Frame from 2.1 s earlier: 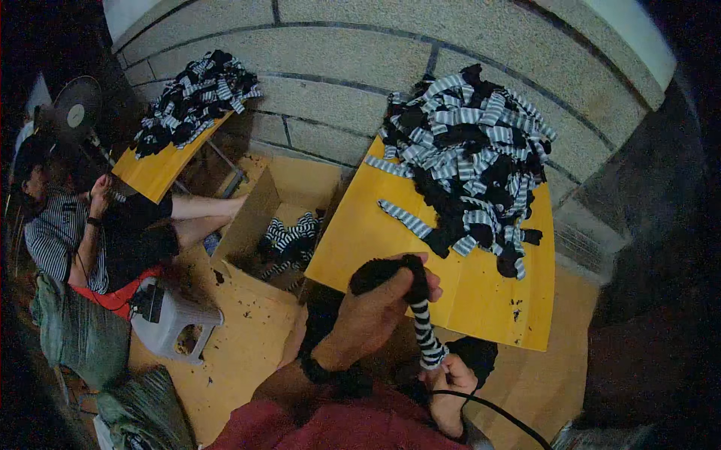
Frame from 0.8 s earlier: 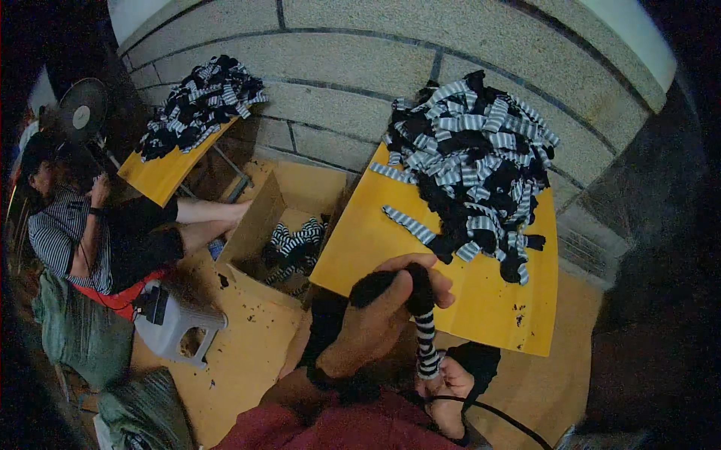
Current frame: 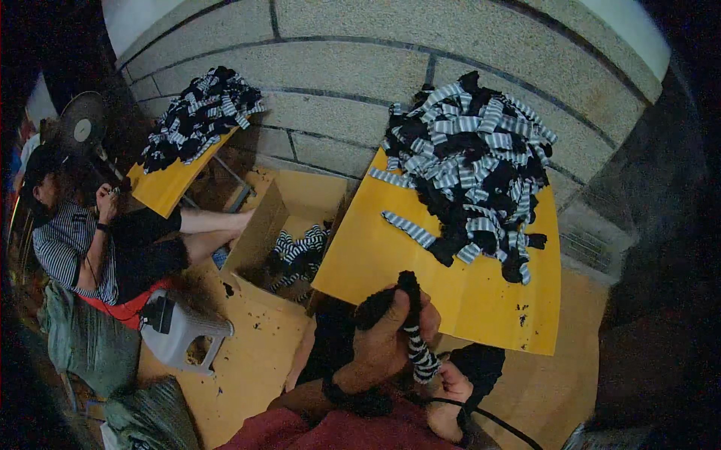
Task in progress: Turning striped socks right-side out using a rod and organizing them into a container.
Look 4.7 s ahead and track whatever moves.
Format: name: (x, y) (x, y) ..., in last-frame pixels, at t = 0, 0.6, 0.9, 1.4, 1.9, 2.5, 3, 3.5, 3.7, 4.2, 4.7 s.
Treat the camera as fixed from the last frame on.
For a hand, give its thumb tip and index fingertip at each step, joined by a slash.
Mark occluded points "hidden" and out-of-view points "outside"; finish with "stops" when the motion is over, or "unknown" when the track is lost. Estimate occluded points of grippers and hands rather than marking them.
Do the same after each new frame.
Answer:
striped sock with black foot: (411, 322) (411, 321) (411, 317) (394, 313) (401, 313) (416, 310) (428, 295) (436, 302) (408, 299) (330, 272) (420, 322)
thin black rod: hidden hidden hidden hidden hidden hidden hidden hidden hidden (491, 316) (499, 292)
left hand: (396, 293)/(423, 302) (399, 296)/(416, 297) (399, 279)/(418, 267) (394, 288)/(414, 312) (402, 293)/(423, 317) (447, 350)/(447, 343) (453, 343)/(464, 348) (420, 311)/(430, 296) (402, 280)/(422, 278) (323, 240)/(338, 239) (429, 318)/(422, 321)
right hand: (426, 374)/(426, 367) (426, 361)/(437, 343) (418, 370)/(415, 356) (418, 378)/(415, 345) (413, 362)/(425, 346) (427, 354)/(433, 342) (443, 356)/(454, 349) (451, 368)/(450, 362) (440, 368)/(443, 363) (497, 351)/(501, 345) (500, 324)/(507, 313)

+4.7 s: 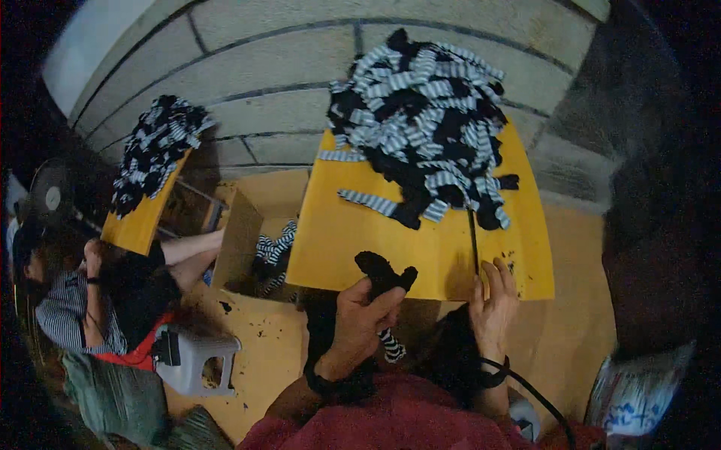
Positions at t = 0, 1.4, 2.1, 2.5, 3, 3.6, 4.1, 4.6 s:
striped sock with black foot: (389, 295) (467, 332) (428, 330) (425, 306) (362, 266) (329, 247) (336, 253) (381, 260)
thin black rod: (474, 245) (477, 255) (477, 255) (477, 255) (477, 252) (433, 329) (425, 332) (443, 336)
left hand: (397, 289)/(392, 293) (425, 328)/(428, 312) (415, 280)/(410, 268) (428, 283)/(431, 283) (340, 236)/(361, 234) (300, 219)/(319, 213) (310, 218)/(331, 212) (397, 258)/(412, 246)
right hand: (485, 278)/(490, 265) (494, 276)/(481, 285) (425, 334)/(427, 302) (429, 312)/(442, 285) (482, 282)/(489, 273) (487, 361)/(486, 357) (466, 361)/(471, 353) (460, 349)/(469, 324)

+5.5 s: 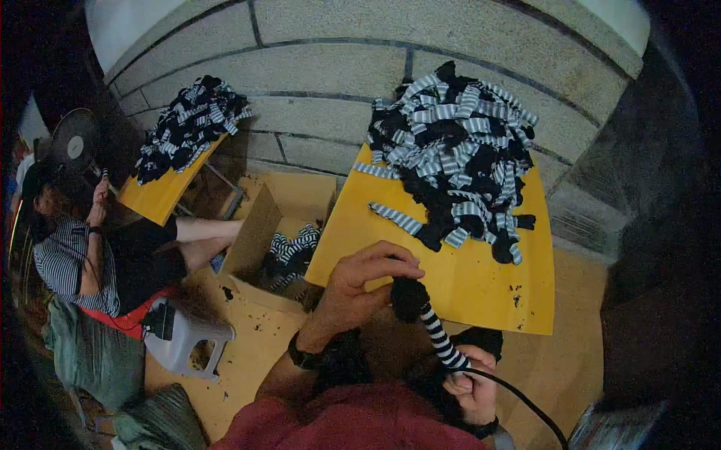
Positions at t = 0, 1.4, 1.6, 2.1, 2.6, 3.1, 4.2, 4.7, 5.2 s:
striped sock with black foot: (428, 316) (430, 319) (430, 318) (427, 317) (430, 315) (421, 316) (423, 310) (425, 308) (408, 310)
left hand: (405, 295)/(417, 273) (396, 276)/(401, 264) (400, 282)/(403, 269) (392, 282)/(396, 271) (399, 285)/(408, 270) (420, 288)/(418, 289) (394, 272)/(398, 263) (404, 270)/(409, 260) (382, 260)/(391, 259)
right hand: (463, 371)/(458, 354) (445, 379)/(451, 356) (450, 379)/(461, 359) (444, 383)/(460, 361) (449, 379)/(451, 358) (441, 375)/(439, 355) (442, 378)/(451, 357) (442, 378)/(442, 352) (440, 378)/(448, 356)

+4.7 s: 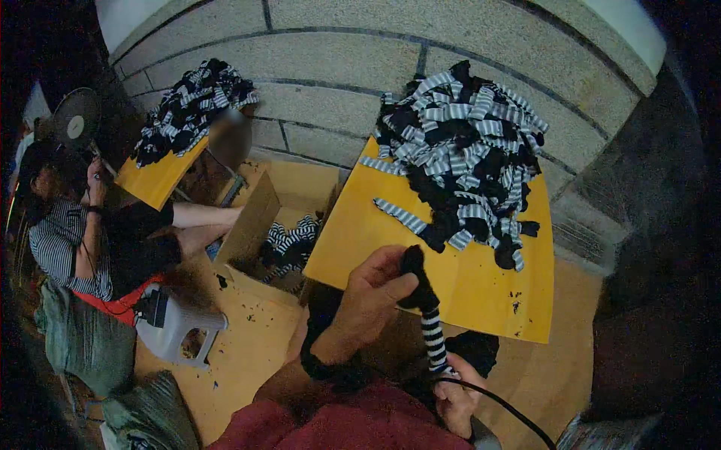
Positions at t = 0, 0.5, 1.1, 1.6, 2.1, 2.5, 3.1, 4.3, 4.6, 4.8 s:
striped sock with black foot: (429, 312) (412, 313) (423, 322) (427, 320) (416, 316) (424, 318) (425, 319) (438, 310) (442, 307) (416, 316)
left hand: (413, 272)/(419, 262) (391, 261)/(400, 260) (406, 286)/(420, 281) (412, 292)/(419, 280) (384, 267)/(400, 258) (401, 283)/(411, 275) (402, 288)/(411, 282) (416, 312)/(414, 297) (389, 285)/(390, 256) (396, 280)/(405, 250)
right hand: (441, 383)/(442, 357) (439, 382)/(447, 360) (443, 384)/(448, 367) (445, 383)/(447, 364) (439, 384)/(445, 365) (443, 382)/(446, 362) (444, 384)/(449, 366) (451, 378)/(460, 358) (453, 378)/(462, 359) (436, 379)/(442, 360)

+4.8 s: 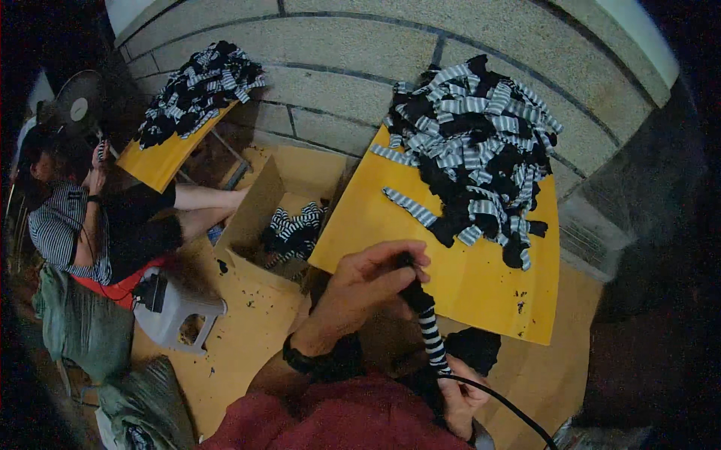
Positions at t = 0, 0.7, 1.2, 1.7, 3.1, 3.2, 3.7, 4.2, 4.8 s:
striped sock with black foot: (425, 313) (427, 313) (428, 315) (428, 310) (416, 306) (419, 303) (417, 294) (367, 254) (415, 313)
thin black rod: hidden hidden hidden hidden hidden hidden hidden (464, 313) (488, 290)
left hand: (409, 275)/(419, 244) (397, 264)/(410, 264) (400, 275)/(408, 268) (401, 269)/(401, 241) (383, 256)/(378, 248) (387, 258)/(380, 252) (394, 259)/(398, 247) (337, 220)/(342, 219) (421, 298)/(419, 289)
right hand: (441, 377)/(447, 358) (443, 380)/(451, 365) (453, 382)/(447, 364) (451, 376)/(454, 360) (434, 376)/(439, 360) (436, 372)/(447, 355) (441, 360)/(442, 341) (482, 357)/(484, 348) (436, 331)/(445, 307)

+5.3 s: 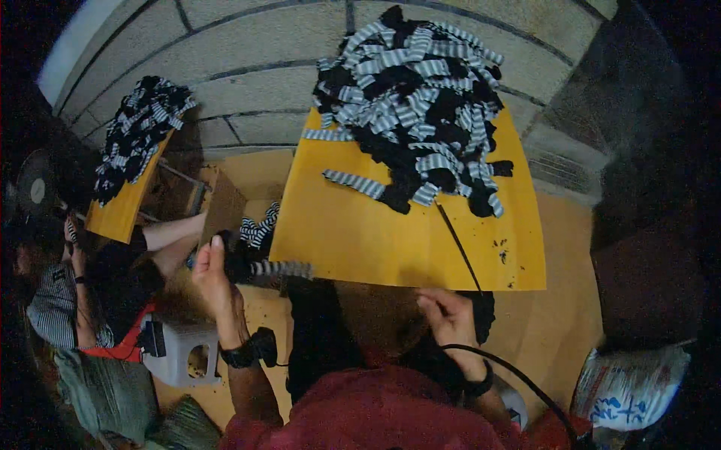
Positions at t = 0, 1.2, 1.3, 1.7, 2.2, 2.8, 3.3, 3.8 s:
inside-out grey striped sock with black foot: (370, 188) (373, 228) (370, 241) (364, 243) (365, 249) (375, 299) (411, 292) (423, 321)
left hand: (215, 240)/(223, 246) (239, 273)/(242, 269) (285, 281)/(285, 272) (387, 287)/(377, 262) (379, 292)/(375, 282) (372, 297)/(367, 290) (407, 307)/(403, 287) (418, 322)/(415, 314)
right hand: (424, 298)/(422, 290) (434, 224)/(432, 226) (421, 236)/(423, 237) (407, 254)/(407, 240) (383, 259)/(381, 240) (405, 322)/(407, 311) (417, 300)/(421, 289) (429, 327)/(434, 317)

